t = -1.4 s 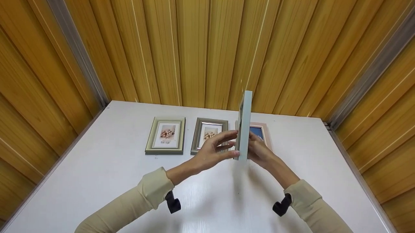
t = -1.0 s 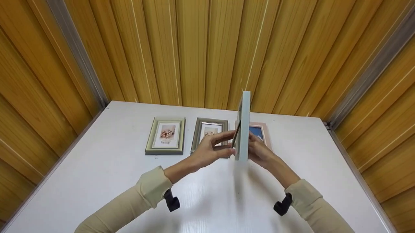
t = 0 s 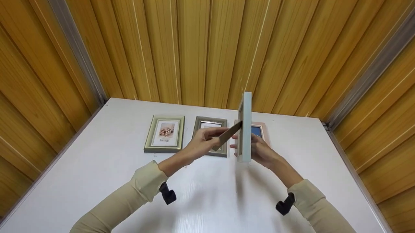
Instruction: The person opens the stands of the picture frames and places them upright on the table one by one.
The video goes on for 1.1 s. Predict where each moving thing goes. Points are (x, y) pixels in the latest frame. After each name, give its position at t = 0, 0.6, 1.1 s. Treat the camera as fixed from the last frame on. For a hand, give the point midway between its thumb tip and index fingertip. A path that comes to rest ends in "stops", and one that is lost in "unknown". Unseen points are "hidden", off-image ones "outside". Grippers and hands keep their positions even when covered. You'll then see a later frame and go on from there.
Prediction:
left hand: (229, 136) (230, 131) (232, 127)
right hand: (242, 138) (252, 133) (264, 130)

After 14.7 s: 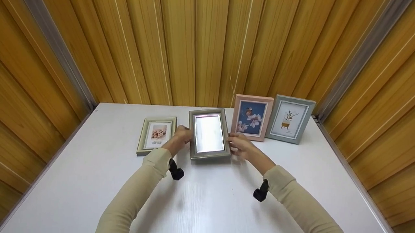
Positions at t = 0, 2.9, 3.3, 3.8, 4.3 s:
dark silver frame with tulip picture: (209, 134) (239, 129) (237, 130) (239, 129) (243, 133)
left hand: (195, 139) (240, 144) (237, 147) (233, 144) (228, 140)
right hand: (229, 139) (238, 137) (236, 136) stops

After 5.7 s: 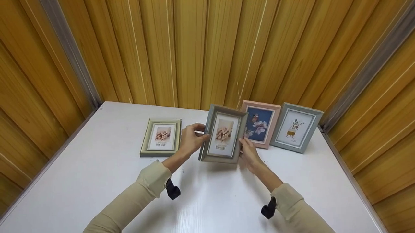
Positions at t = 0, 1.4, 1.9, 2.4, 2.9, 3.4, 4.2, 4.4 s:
dark silver frame with tulip picture: (223, 134) (215, 120) stops
left hand: (212, 134) (203, 121) (199, 123) (174, 130) (150, 141) (149, 144) (151, 144) (154, 144)
right hand: (245, 139) (235, 126) (237, 133) (232, 142) (197, 151) (178, 153) (188, 148) (192, 146)

